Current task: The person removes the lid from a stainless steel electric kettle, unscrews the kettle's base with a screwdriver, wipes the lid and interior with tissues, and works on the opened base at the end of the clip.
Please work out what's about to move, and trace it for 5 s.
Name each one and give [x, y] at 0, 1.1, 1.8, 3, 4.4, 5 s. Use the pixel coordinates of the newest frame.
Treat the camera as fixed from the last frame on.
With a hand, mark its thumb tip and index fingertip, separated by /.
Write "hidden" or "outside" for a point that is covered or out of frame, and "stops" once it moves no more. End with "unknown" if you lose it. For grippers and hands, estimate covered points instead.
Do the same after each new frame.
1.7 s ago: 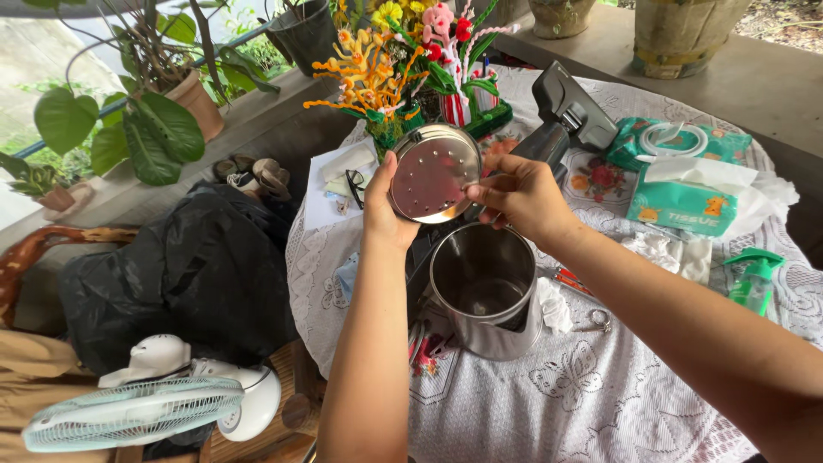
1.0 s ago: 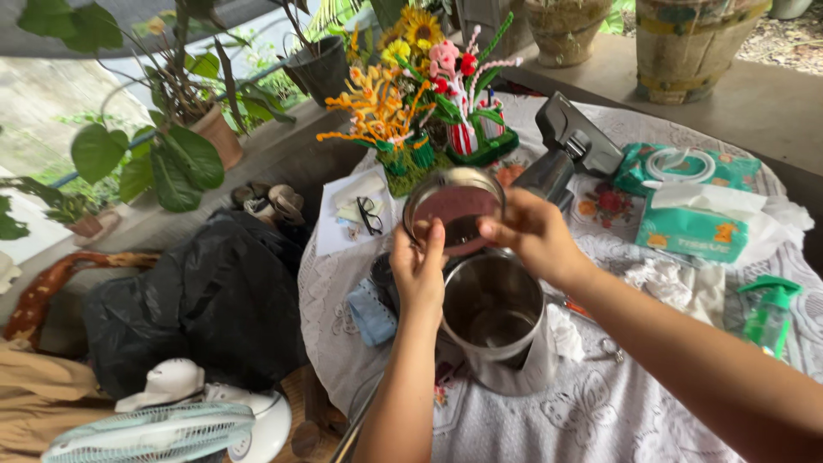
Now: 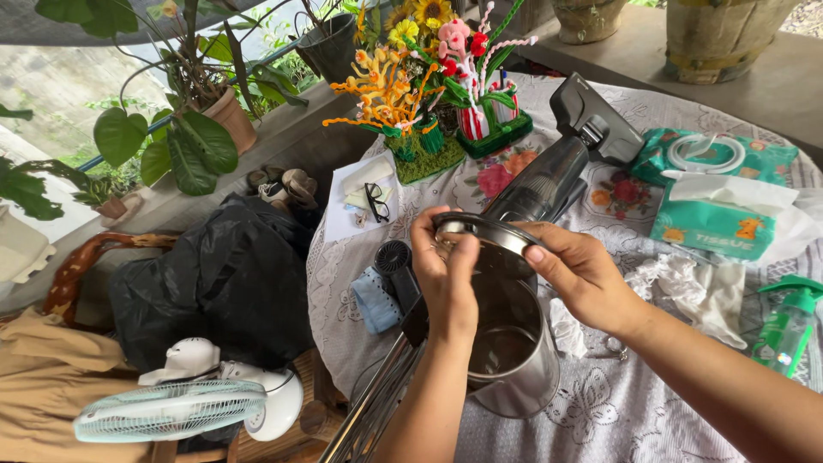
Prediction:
stainless steel electric kettle: [509, 345] [509, 345] [509, 345] [509, 345] [509, 345] [511, 322]
round black and steel kettle lid: [489, 242] [498, 240] [488, 227] [516, 220] [487, 216] [468, 232]
left hand: [476, 238]/[446, 211] [464, 223]/[466, 220] [517, 251]/[430, 196] [539, 247]/[480, 171] [525, 246]/[470, 167] [491, 281]/[429, 183]
right hand: [532, 253]/[507, 235] [514, 241]/[514, 211] [504, 219]/[501, 195] [539, 204]/[526, 169] [523, 178]/[460, 196] [525, 301]/[502, 258]

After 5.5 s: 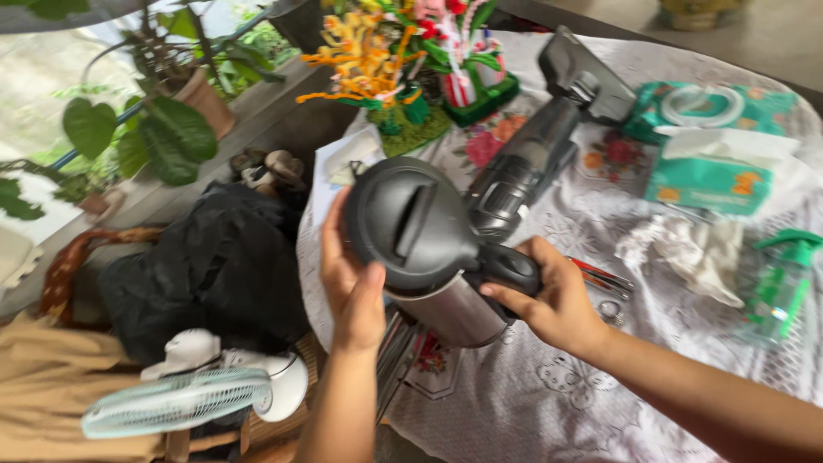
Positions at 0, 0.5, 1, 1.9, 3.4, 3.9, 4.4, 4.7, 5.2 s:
stainless steel electric kettle: [450, 289] [462, 304] [476, 307] [528, 333] [528, 326] [519, 328] [513, 323] [528, 327] [551, 321]
round black and steel kettle lid: [406, 224] [435, 247] [456, 259] [452, 248] hidden hidden hidden hidden hidden
red and silver multi-tool screwdriver: [601, 278] [601, 278] [601, 278] [601, 278] [601, 278] [601, 278] [628, 278] [645, 277] [676, 277]
left hand: [383, 260]/[344, 189] [400, 258]/[383, 222] [422, 267]/[406, 236] [485, 266]/[470, 204] [474, 322]/[461, 298] [468, 312]/[447, 296] [468, 325]/[453, 308] [498, 317]/[475, 278] [539, 343]/[523, 297]
right hand: [487, 291]/[505, 270] [523, 309]/[542, 286] [524, 321]/[535, 286] [455, 214]/[458, 259] [589, 224]/[582, 221] [587, 229]/[583, 234] [595, 267]/[614, 268] [602, 245]/[607, 245] [662, 291]/[680, 308]

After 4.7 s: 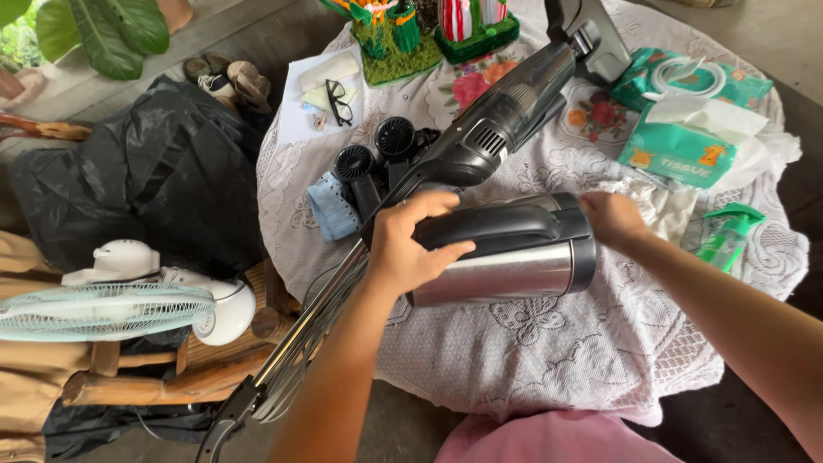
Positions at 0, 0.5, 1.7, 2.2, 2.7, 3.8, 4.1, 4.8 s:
stainless steel electric kettle: [499, 251] [515, 254] [479, 237] [481, 245] [485, 245] [487, 224] [479, 203] [486, 218]
red and silver multi-tool screwdriver: [627, 222] [654, 221] [634, 233] [609, 252] [603, 270] [566, 150] [636, 149] [624, 218]
left hand: [468, 244]/[451, 202] [502, 274]/[494, 230] [550, 253]/[519, 244] [552, 283]/[527, 278] [551, 288]/[532, 277] [538, 267]/[516, 259] [531, 243]/[509, 237] [546, 254]/[522, 251]
right hand: [570, 202]/[573, 204] [621, 241]/[632, 260] [608, 259]/[640, 252] [592, 272]/[635, 280] [604, 293]/[619, 301] [539, 169]/[554, 175] [602, 150]/[600, 177] [594, 240]/[577, 253]

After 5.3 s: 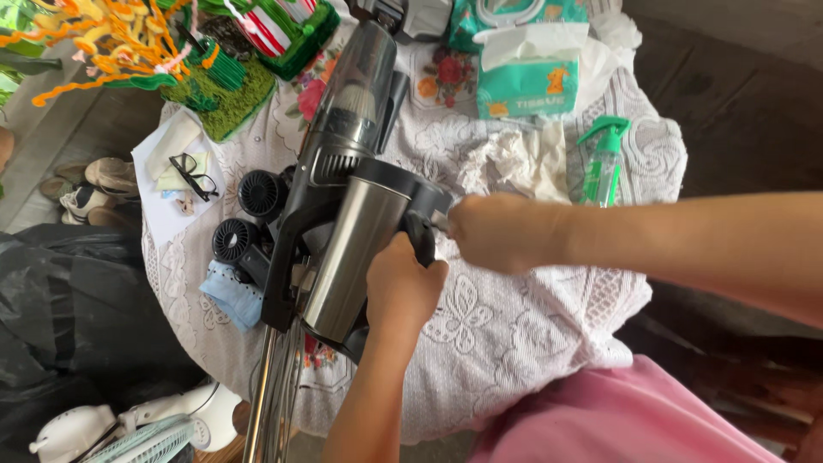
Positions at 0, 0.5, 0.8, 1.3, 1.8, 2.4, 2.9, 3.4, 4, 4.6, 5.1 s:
red and silver multi-tool screwdriver: [445, 226] [442, 224] [477, 226] [463, 224] [448, 223] [461, 215] [437, 223] [449, 224] [457, 219] [446, 220] [452, 203]
right hand: [469, 251]/[478, 247] [470, 230]/[456, 202] [463, 219]/[469, 233] [475, 246]/[446, 207] [449, 235]/[453, 233] [473, 229]/[496, 210] [473, 244]/[435, 213] [461, 230]/[444, 195] [468, 236]/[460, 198] [477, 230]/[469, 212] [476, 211]/[451, 182]

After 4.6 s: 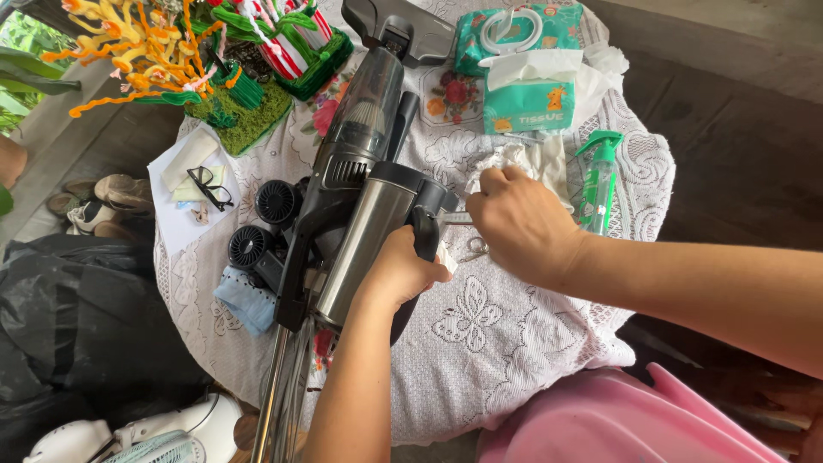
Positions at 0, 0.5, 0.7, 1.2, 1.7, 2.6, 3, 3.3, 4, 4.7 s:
stainless steel electric kettle: [374, 244] [374, 245] [374, 244] [375, 245] [375, 244] [377, 247] [362, 202] [330, 187] [308, 217] [307, 213]
round black and steel kettle lid: hidden hidden hidden hidden hidden hidden [270, 259] [232, 256] hidden hidden
red and silver multi-tool screwdriver: [460, 219] [465, 204] [466, 209] [478, 218] [461, 225] [492, 196] [468, 234] [463, 210] [449, 248] [448, 243]
left hand: [448, 275]/[434, 254] [450, 276]/[434, 257] [450, 275]/[434, 255] [450, 274]/[434, 252] [453, 273]/[437, 252] [455, 246]/[432, 243] [426, 247]/[427, 251] [409, 240]/[405, 237] [395, 232]/[369, 238] [395, 226]/[371, 230]
right hand: [490, 228]/[482, 211] [488, 211]/[464, 185] [487, 222]/[481, 209] [485, 234]/[484, 207] [472, 225]/[478, 222] [476, 215]/[473, 224] [453, 214]/[442, 217] [442, 203]/[433, 211] [433, 233]/[425, 263] [435, 226]/[425, 252]

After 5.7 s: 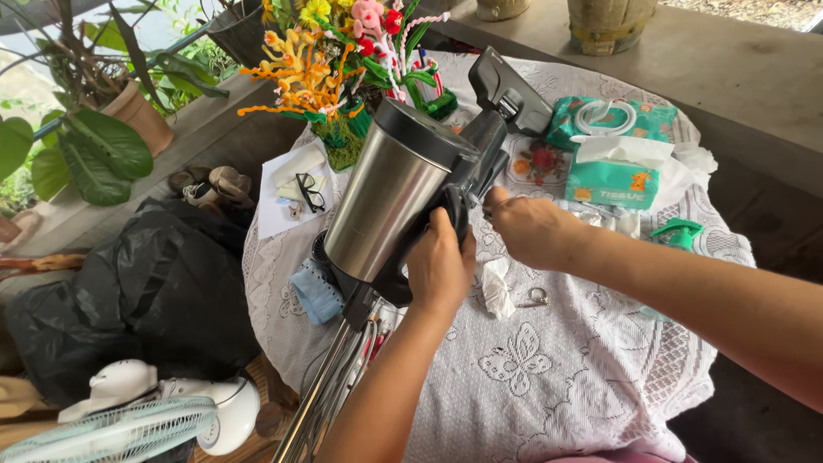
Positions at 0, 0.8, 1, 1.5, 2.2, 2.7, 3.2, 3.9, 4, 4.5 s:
stainless steel electric kettle: [399, 199] [391, 200] [392, 200] [393, 204] [398, 204] [397, 205] [392, 206] [433, 163] [428, 168] [342, 203]
red and silver multi-tool screwdriver: [489, 210] [512, 241] [510, 244] [514, 240] [531, 225] [532, 226] [509, 213] [502, 249] [507, 246] [462, 329]
left hand: [472, 230]/[447, 224] [463, 223]/[438, 223] [465, 221]/[440, 222] [467, 222]/[441, 219] [482, 215]/[454, 219] [483, 216]/[455, 222] [475, 219]/[450, 223] [458, 243]/[454, 235] [454, 239]/[455, 234] [421, 253]/[402, 243]
right hand: [503, 225]/[505, 207] [502, 227]/[487, 227] [500, 230]/[483, 221] [502, 223]/[489, 232] [523, 213]/[506, 225] [523, 209]/[521, 233] [526, 221]/[519, 192] [486, 222]/[482, 226] [492, 224]/[487, 227] [463, 348]/[472, 337]

